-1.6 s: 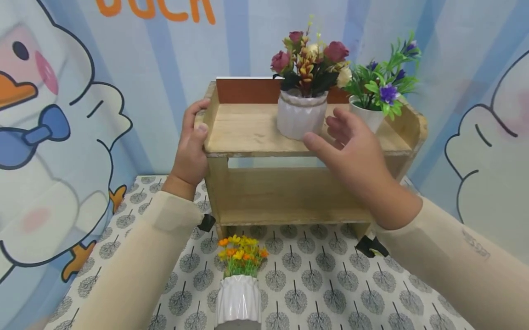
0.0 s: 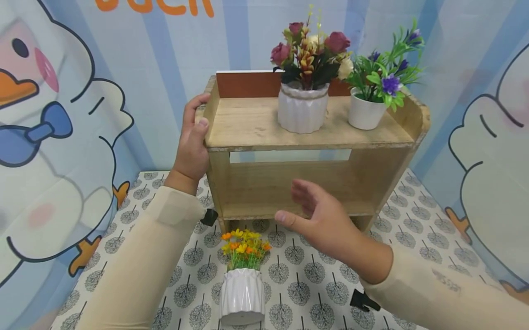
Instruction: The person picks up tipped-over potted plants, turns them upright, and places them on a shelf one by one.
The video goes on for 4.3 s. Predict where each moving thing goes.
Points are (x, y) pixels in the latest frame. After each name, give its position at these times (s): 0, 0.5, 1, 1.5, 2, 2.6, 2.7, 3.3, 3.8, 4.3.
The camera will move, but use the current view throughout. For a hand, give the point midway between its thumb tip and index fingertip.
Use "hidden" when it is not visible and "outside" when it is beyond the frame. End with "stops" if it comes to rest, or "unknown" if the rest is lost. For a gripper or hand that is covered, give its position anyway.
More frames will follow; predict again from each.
right hand: (282, 194) (274, 209) (267, 225) (260, 242) (253, 258) (247, 268) stops

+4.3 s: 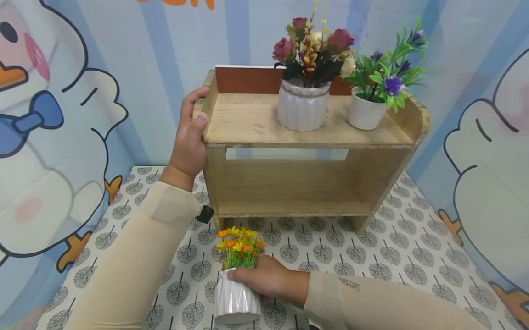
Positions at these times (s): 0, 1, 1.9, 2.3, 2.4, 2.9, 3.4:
yellow and orange flowers in white ribbed pot: (239, 277) (247, 278) (252, 270) (254, 262) (254, 258) (259, 231) (262, 201)
right hand: (240, 268) (247, 269) (253, 265) (256, 260) (257, 255) (262, 226) (266, 202)

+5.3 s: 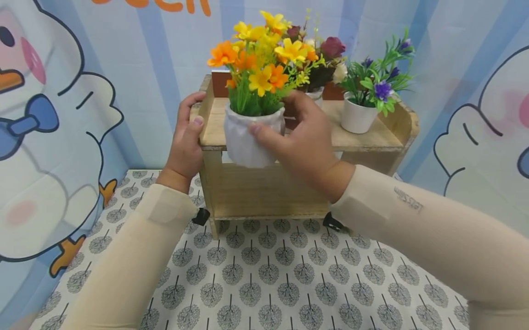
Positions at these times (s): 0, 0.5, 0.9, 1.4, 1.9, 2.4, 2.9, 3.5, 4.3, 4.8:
yellow and orange flowers in white ribbed pot: hidden (250, 104) (245, 98) (240, 93) (238, 89) (235, 85) stops

